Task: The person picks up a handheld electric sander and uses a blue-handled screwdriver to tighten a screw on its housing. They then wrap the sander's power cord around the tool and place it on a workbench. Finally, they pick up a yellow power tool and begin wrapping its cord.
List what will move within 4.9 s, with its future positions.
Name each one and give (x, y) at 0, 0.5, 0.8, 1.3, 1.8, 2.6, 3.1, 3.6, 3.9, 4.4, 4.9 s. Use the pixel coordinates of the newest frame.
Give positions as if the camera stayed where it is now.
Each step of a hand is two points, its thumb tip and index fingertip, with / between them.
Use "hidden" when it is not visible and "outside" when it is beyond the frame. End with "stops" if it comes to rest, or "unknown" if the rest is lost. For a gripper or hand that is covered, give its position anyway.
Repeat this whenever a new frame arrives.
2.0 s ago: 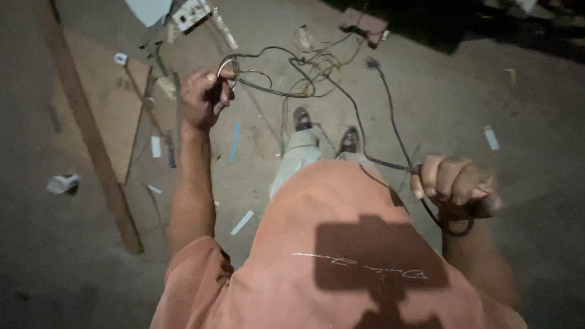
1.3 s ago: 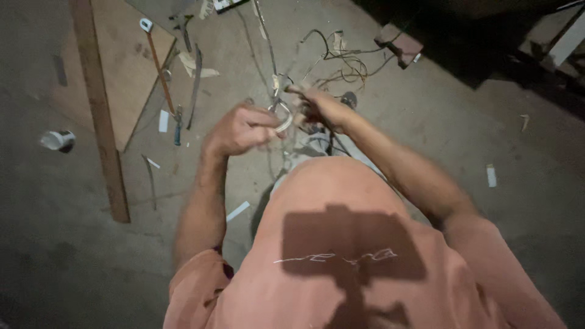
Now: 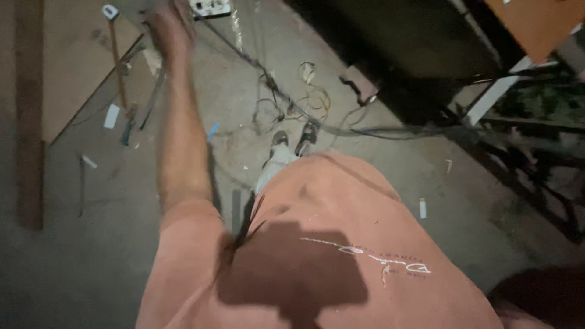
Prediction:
black power cord: (306, 114) (361, 154) (413, 186) (396, 200) (354, 136) (344, 115) (269, 79) (280, 65) (271, 64) (307, 53) (289, 45)
blue and grey trim router with square base: hidden hidden hidden hidden hidden hidden hidden outside outside (472, 15) (443, 71)
left hand: (194, 18)/(189, 11) (372, 159)/(390, 133) (377, 222)/(396, 209) (318, 157)/(320, 148) (252, 78)/(246, 70) (334, 103)/(340, 117) (276, 52)/(272, 60) (293, 63)/(279, 63) (281, 67)/(266, 71) (349, 42)/(345, 20) (385, 118)/(401, 102)

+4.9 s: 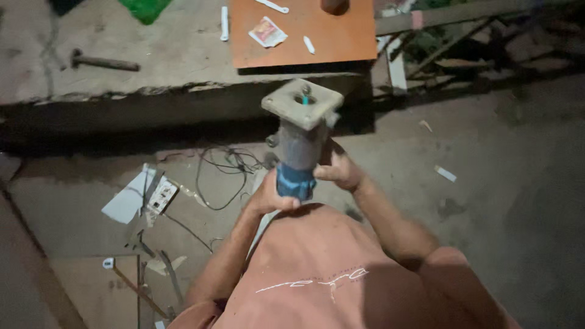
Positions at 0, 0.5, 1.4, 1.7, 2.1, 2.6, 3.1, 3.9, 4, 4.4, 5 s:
blue and grey trim router with square base: (300, 142) (285, 174) (303, 216) (297, 201) (277, 197) (209, 190) (157, 159) (250, 131) (262, 142) (241, 159) (188, 125)
left hand: (298, 203)/(303, 173) (278, 239)/(311, 199) (274, 230)/(271, 218) (266, 213)/(261, 203) (235, 211)/(231, 199) (150, 212)/(147, 203) (97, 172)/(95, 163) (31, 90)/outside (23, 80)/outside (33, 87)/(2, 74) (48, 112)/(74, 112)
right hand: (311, 175)/(301, 125) (315, 218)/(271, 181) (319, 246)/(305, 200) (315, 231)/(298, 187) (295, 223)/(278, 181) (224, 219)/(209, 182) (173, 181)/(160, 151) (238, 165)/(250, 150) (249, 175)/(261, 160) (231, 192)/(249, 175) (184, 158)/(194, 122)

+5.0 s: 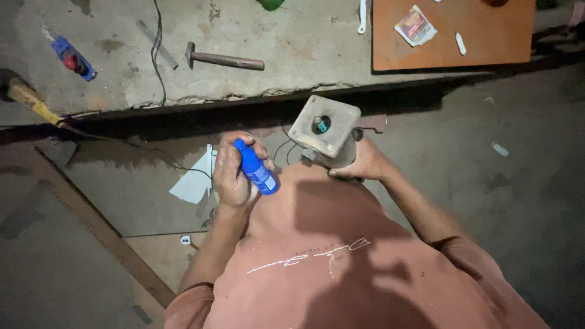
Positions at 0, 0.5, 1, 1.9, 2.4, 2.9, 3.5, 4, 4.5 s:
blue and grey trim router with square base: (329, 137) (337, 143) (343, 149) (330, 152) (324, 152) (320, 151) (320, 153) (326, 154) (336, 140)
small blue plastic bottle: (256, 168) (294, 194) (309, 192) (304, 153) (307, 151) (314, 152) (314, 155) (293, 155) (209, 124)
left hand: (233, 149)/(249, 143) (271, 166)/(286, 172) (322, 219)/(315, 181) (285, 161)/(297, 145) (284, 156)/(302, 142) (291, 157)/(311, 143) (291, 157)/(312, 150) (274, 155)/(289, 153) (224, 133)/(207, 114)
right hand: (333, 175)/(331, 132) (346, 180)/(339, 137) (352, 183)/(347, 145) (338, 188)/(338, 139) (332, 188)/(333, 138) (329, 187)/(331, 135) (331, 188)/(333, 135) (333, 187)/(332, 137) (332, 176)/(337, 151)

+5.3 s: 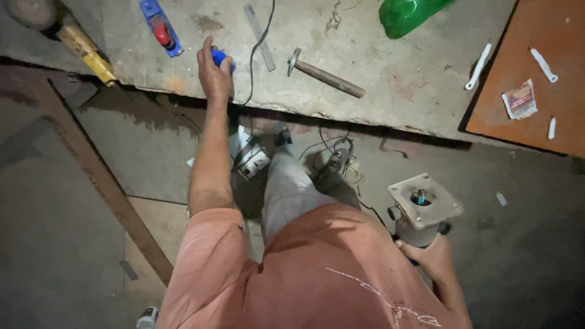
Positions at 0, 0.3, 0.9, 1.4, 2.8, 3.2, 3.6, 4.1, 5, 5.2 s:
blue and grey trim router with square base: (422, 215) (418, 217) (397, 203) (406, 233) (393, 292) (389, 287) (391, 290) (392, 289) (396, 277) (400, 276)
left hand: (234, 49)/(209, 20) (237, 53)/(222, 28) (375, 200)/(387, 182) (388, 229)/(382, 218) (383, 308)/(370, 304) (373, 319)/(388, 316) (371, 314)/(380, 309) outside/(390, 327) (393, 294)/(387, 281) (395, 305)/(397, 287)
right hand: (398, 243)/(413, 227) (393, 244)/(406, 233) (386, 240)/(402, 201) (405, 265)/(415, 218) (394, 323)/(386, 283) (392, 313)/(387, 277) (395, 319)/(387, 280) (395, 319)/(389, 279) (398, 305)/(394, 266) (401, 308)/(395, 268)

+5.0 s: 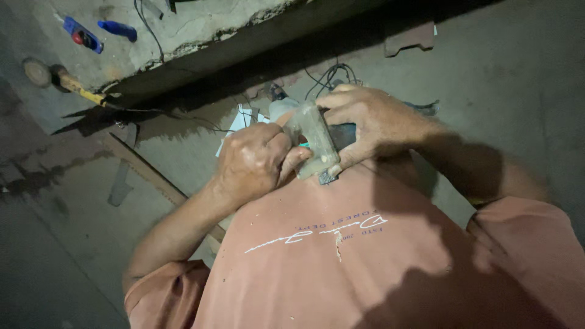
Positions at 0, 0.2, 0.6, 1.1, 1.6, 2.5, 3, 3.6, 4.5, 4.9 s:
left hand: (307, 154)/(289, 140) (299, 159)/(290, 137) (302, 150)/(281, 137) (309, 150)/(286, 132) (313, 144)/(291, 137) (300, 161)/(298, 145) (302, 159)/(293, 145) (303, 152)/(289, 148) (304, 155)/(304, 142) (313, 142)/(290, 138)

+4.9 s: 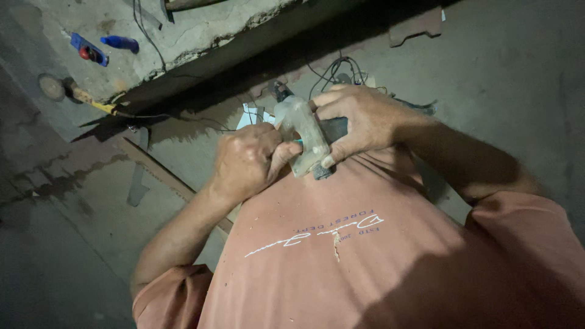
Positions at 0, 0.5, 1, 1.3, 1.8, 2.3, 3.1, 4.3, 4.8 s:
left hand: (301, 149)/(279, 145) (297, 155)/(280, 144) (295, 151)/(282, 134) (282, 166)/(278, 165) (287, 158)/(285, 143) (292, 152)/(284, 143) (287, 161)/(284, 151) (285, 151)/(282, 141) (287, 151)/(286, 139)
right hand: (333, 165)/(317, 128) (334, 165)/(317, 128) (329, 159)/(313, 125) (330, 160)/(312, 125) (330, 157)/(311, 126) (335, 158)/(319, 126) (329, 158)/(310, 125) (329, 153)/(313, 120) (331, 152)/(313, 121)

